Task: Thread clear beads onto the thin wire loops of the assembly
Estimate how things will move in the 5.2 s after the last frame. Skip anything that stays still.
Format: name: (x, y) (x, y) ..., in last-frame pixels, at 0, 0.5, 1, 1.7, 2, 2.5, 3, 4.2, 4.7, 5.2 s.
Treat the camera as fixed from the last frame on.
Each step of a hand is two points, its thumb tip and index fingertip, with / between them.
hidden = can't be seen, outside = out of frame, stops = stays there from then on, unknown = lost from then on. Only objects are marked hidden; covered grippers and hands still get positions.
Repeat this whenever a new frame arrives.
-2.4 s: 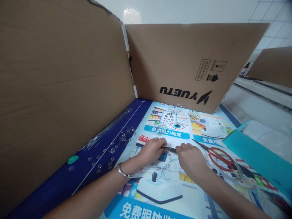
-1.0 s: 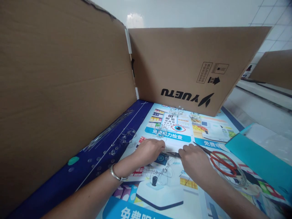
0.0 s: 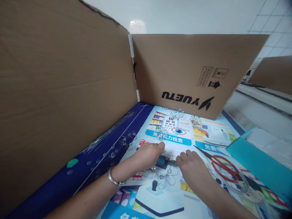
yellow-handled needle-nose pliers: (174, 163) (175, 159) (174, 160) (177, 158) (176, 159) (175, 160) (179, 156) (177, 158) (185, 153) (176, 158)
left hand: (160, 151)/(160, 152) (161, 151)/(160, 152) (159, 152)/(161, 153) (162, 153)/(161, 155) (163, 159)/(161, 160) (164, 164)/(160, 168) (162, 161)/(159, 165) (165, 156)/(163, 159) (165, 151)/(162, 155) (166, 152)/(163, 155)
right hand: (185, 163)/(181, 165) (184, 160)/(181, 162) (184, 160)/(181, 161) (185, 159)/(183, 161) (187, 159)/(183, 161) (185, 162)/(182, 162) (185, 159)/(184, 160) (177, 160)/(177, 162) (186, 154)/(185, 155) (183, 160)/(181, 161)

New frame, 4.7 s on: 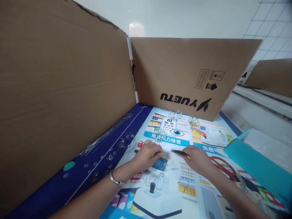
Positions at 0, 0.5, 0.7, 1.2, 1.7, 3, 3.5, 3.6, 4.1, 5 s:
yellow-handled needle-nose pliers: (183, 154) (174, 160) (173, 161) (173, 160) (174, 160) (172, 161) stops
right hand: (184, 155)/(183, 156) (181, 161)/(179, 162) (181, 160)/(178, 162) (182, 161)/(177, 162) (183, 161)/(180, 162) (181, 161)/(178, 163) (180, 160)/(177, 162) (180, 160)/(177, 162) (180, 161)/(177, 163) (181, 163)/(177, 163)

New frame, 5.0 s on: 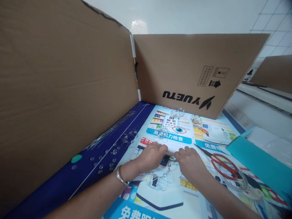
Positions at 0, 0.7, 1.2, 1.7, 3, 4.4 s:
yellow-handled needle-nose pliers: (173, 158) (173, 159) (176, 157) (174, 158) (173, 160) (173, 172)
right hand: (183, 159)/(179, 159) (183, 158)/(179, 159) (185, 156)/(182, 159) (184, 157)/(181, 160) (184, 161)/(181, 162) (181, 172)/(171, 171)

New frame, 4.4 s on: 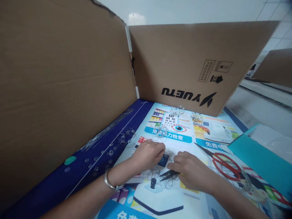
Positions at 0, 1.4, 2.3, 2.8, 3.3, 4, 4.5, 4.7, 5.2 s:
yellow-handled needle-nose pliers: (172, 173) (176, 161) (176, 157) (176, 159) (176, 159) (176, 159) (177, 155) (176, 155) (175, 159)
right hand: (182, 174)/(171, 172) (184, 162)/(177, 160) (185, 157)/(183, 160) (185, 158)/(182, 160) (185, 158)/(182, 161) (186, 158)/(182, 160) (185, 157)/(183, 158) (186, 157)/(184, 158) (185, 160)/(181, 161)

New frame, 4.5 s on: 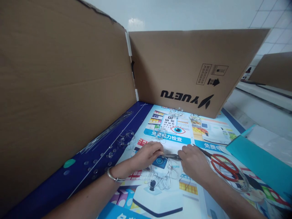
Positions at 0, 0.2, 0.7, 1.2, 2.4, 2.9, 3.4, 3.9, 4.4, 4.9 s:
yellow-handled needle-nose pliers: (176, 157) (175, 156) (174, 161) (174, 161) (185, 168) (193, 169) (191, 177) (194, 176) (184, 154) (177, 150)
left hand: (163, 151)/(163, 155) (163, 152)/(162, 155) (163, 155)/(162, 157) (163, 155)/(162, 157) (160, 148)/(162, 150) (158, 147)/(160, 149) (158, 146)/(159, 149) (159, 146)/(160, 149) (162, 147)/(164, 146) (165, 155)/(169, 152)
right hand: (184, 158)/(182, 160) (185, 158)/(183, 160) (184, 161)/(180, 162) (184, 162)/(180, 163) (188, 172)/(188, 172) (199, 171)/(199, 171) (198, 172)/(197, 175) (201, 172)/(199, 174) (191, 152)/(189, 155) (184, 148)/(182, 151)

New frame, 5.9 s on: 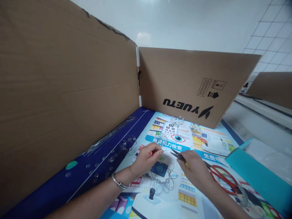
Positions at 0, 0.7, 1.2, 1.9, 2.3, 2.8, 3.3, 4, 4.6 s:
yellow-handled needle-nose pliers: (181, 158) (180, 160) (181, 161) (179, 166) (185, 161) (184, 162) (181, 160) (177, 162) (174, 163)
left hand: (161, 150)/(160, 155) (159, 151)/(160, 155) (163, 158)/(162, 161) (162, 157)/(162, 160) (164, 165)/(162, 166) (160, 174)/(159, 175) (161, 156)/(161, 158) (164, 158)/(163, 162) (165, 157)/(161, 162)
right hand: (180, 159)/(181, 162) (175, 163)/(178, 170) (177, 162)/(179, 169) (175, 168)/(179, 177) (179, 162)/(182, 169) (179, 162)/(182, 169) (183, 164)/(185, 165) (184, 165)/(182, 166) (184, 165)/(180, 166)

